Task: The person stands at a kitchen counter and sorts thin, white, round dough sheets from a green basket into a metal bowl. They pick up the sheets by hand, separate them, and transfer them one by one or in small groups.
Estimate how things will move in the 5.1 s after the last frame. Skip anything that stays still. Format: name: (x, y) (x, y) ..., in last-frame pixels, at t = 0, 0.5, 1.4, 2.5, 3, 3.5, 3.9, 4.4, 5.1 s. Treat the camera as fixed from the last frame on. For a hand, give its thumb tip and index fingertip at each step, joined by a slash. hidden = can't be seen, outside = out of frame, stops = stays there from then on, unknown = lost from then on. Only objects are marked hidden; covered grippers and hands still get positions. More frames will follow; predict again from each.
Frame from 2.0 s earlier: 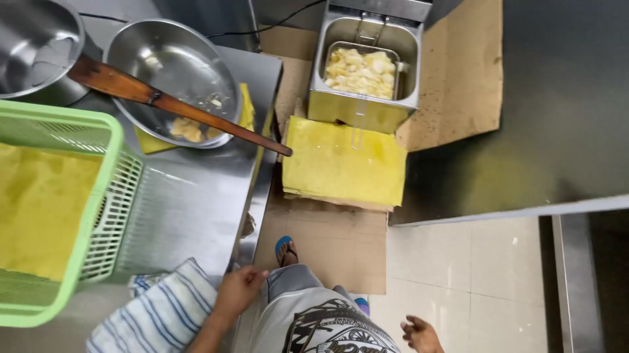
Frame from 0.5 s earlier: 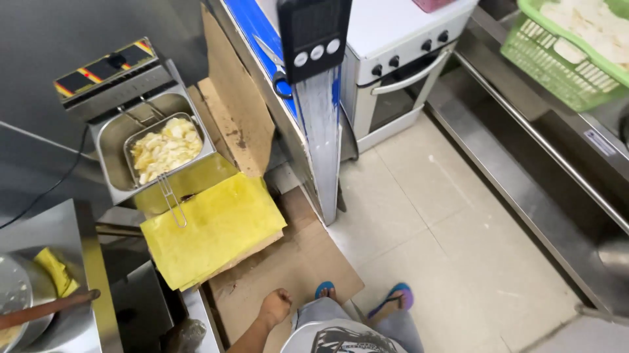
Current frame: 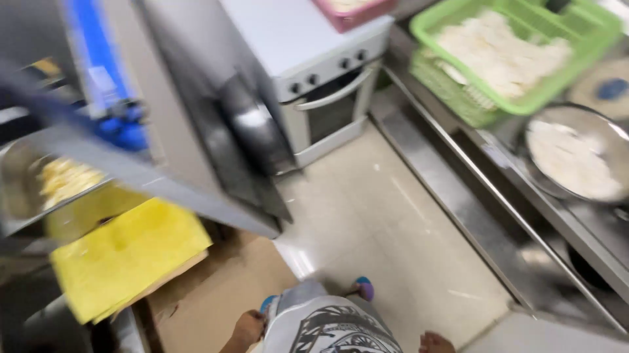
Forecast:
green plastic basket of dough sheets: (506, 54) (506, 54) (501, 37) (511, 33) stops
handful of white dough sheets: hidden hidden hidden (459, 68) (458, 57) (454, 62) (450, 67) (503, 42) (493, 53)
left hand: (268, 310)/(268, 321) (301, 259)/(303, 260) (453, 33)/(454, 30) (438, 54)/(443, 53) (439, 56)/(442, 56) (435, 65)/(434, 63) (434, 68)/(435, 65) (493, 13)/(480, 37) (482, 36)/(481, 37)
right hand: (425, 332)/(423, 332) (436, 299)/(437, 299) (511, 84)/(520, 75) (465, 71)/(475, 83) (464, 56)/(469, 62) (455, 60)/(465, 61) (450, 66)/(455, 66) (510, 23)/(501, 25) (512, 46)/(508, 49)

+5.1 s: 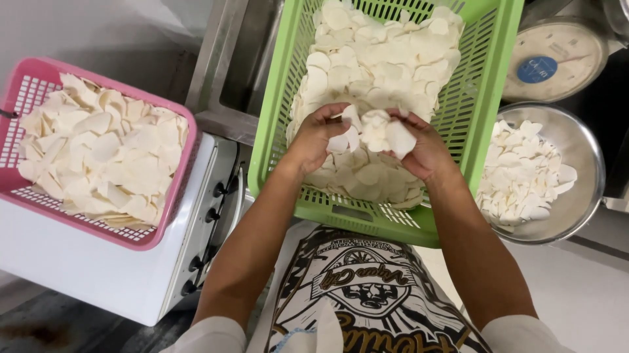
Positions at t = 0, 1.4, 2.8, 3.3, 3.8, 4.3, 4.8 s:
small stack of white dough sheets: hidden hidden hidden hidden hidden (353, 139) (365, 130)
left hand: (347, 121)/(345, 106) (312, 147)/(313, 142) (352, 120)/(354, 106) (342, 139)/(348, 131) (350, 171)/(352, 170) (348, 142)/(355, 125) (360, 134)/(364, 122)
right hand: (393, 118)/(389, 113) (328, 151)/(325, 150) (377, 114)/(368, 123) (550, 143)/(547, 137) (390, 159)/(386, 142) (376, 137)/(373, 131) (375, 134)/(375, 124)

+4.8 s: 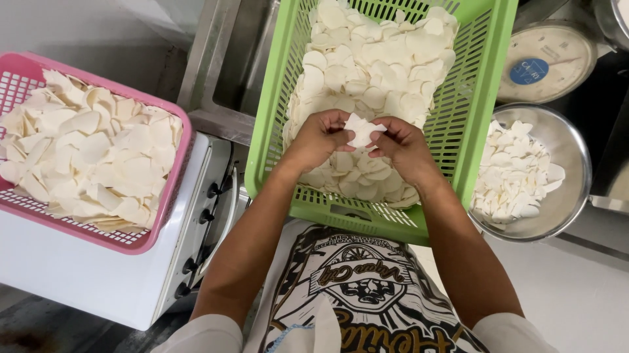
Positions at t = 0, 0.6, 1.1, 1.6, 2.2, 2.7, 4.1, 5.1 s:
small stack of white dough sheets: (363, 130) (360, 127) (345, 99) hidden hidden hidden hidden hidden
small white dough piece: hidden hidden hidden (370, 158) (500, 134) hidden hidden hidden
clump of white dough sheets: hidden hidden hidden hidden hidden (383, 142) (379, 111) (348, 86)
left hand: (358, 135)/(361, 122) (350, 127)/(349, 118) (359, 107)/(346, 96) (346, 160)/(345, 150) (374, 173)/(367, 165) (360, 138)/(358, 131) (372, 106)/(363, 103) (356, 97)/(354, 83)
right hand: (372, 135)/(372, 125) (387, 121)/(385, 126) (392, 92)/(401, 94) (368, 165)/(367, 156) (490, 134)/(495, 125) (412, 154)/(411, 137) (392, 104)/(384, 108) (394, 106)/(401, 89)

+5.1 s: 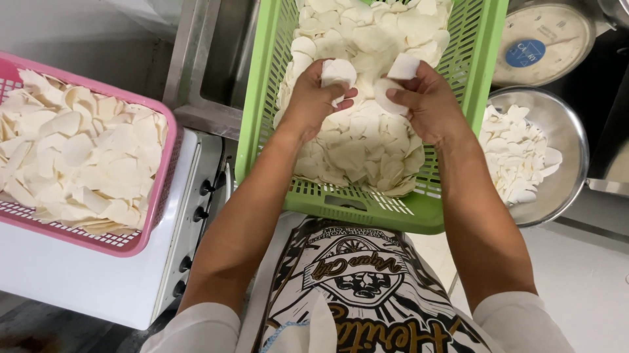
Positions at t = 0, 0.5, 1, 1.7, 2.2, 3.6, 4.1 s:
clump of white dough sheets: (338, 76) (330, 73) (321, 88) (345, 99) (372, 104) (352, 41) hidden
left hand: (347, 87)/(344, 72) (334, 79)/(338, 68) (332, 92)/(330, 82) (348, 104)/(349, 93) (378, 106)/(382, 101) (373, 60)/(347, 38) (320, 98)/(317, 88)
right hand: (387, 95)/(393, 76) (413, 72)/(412, 81) (398, 107)/(395, 106) (574, 145)/(578, 147) (390, 125)/(394, 111) (365, 119)/(358, 123) (331, 124)/(332, 117)

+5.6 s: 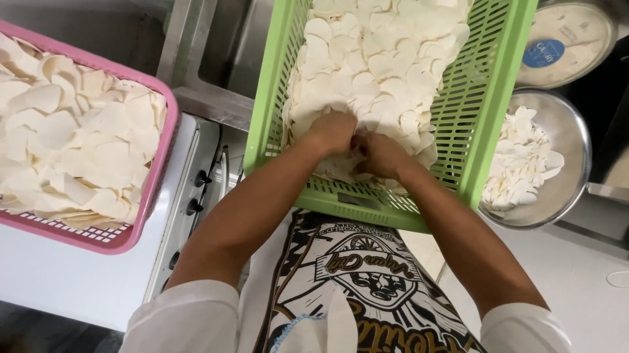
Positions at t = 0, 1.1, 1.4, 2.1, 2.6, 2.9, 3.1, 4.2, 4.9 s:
few overlapping white dough sheets: hidden (372, 80) (355, 60) hidden hidden hidden hidden hidden hidden
small white dough piece: hidden hidden hidden hidden (464, 72) (569, 128) hidden hidden hidden
left hand: (349, 144)/(350, 137) (371, 79)/(366, 81) (357, 74)/(351, 62) (340, 66)/(319, 51) (350, 80)/(351, 78) (370, 84)/(373, 86) (373, 83)/(388, 77) (354, 90)/(354, 83) (396, 125)/(406, 119)
right hand: (353, 173)/(350, 153) (392, 85)/(398, 80) (415, 68)/(421, 70) (374, 90)/(372, 76) (455, 79)/(465, 75) (551, 118)/(558, 108) (433, 98)/(440, 82) (370, 158)/(363, 154) (414, 138)/(414, 133)

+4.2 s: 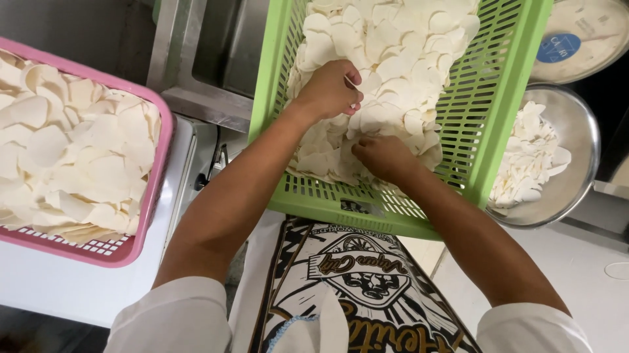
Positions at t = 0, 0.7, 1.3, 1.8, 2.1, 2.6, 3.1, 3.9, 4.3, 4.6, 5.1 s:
torn white dough sheet: hidden (412, 135) (525, 164) (575, 172) hidden hidden hidden hidden hidden hidden hidden
small oval dough piece: hidden hidden hidden hidden hidden (467, 113) (524, 127) hidden hidden hidden hidden
handful of white dough sheets: hidden hidden hidden hidden hidden hidden hidden (384, 127) (384, 127) (391, 133) (411, 108)
left hand: (358, 95)/(358, 87) (402, 133)/(413, 125) (480, 104)/(484, 106) (476, 75)/(487, 58) (438, 86)/(440, 73) (361, 85)/(366, 71) (361, 87)/(359, 77) (355, 113)/(353, 106) (367, 122)/(357, 112) (384, 133)/(370, 123) (407, 104)/(406, 95)
right hand: (374, 159)/(367, 155) (421, 144)/(421, 139) (520, 160)/(525, 165) (562, 157)/(568, 154) (435, 121)/(428, 116) (474, 113)/(471, 103) (615, 103)/(535, 101) (409, 128)/(416, 102) (385, 158)/(407, 134) (380, 164)/(397, 145) (434, 109)/(433, 102)

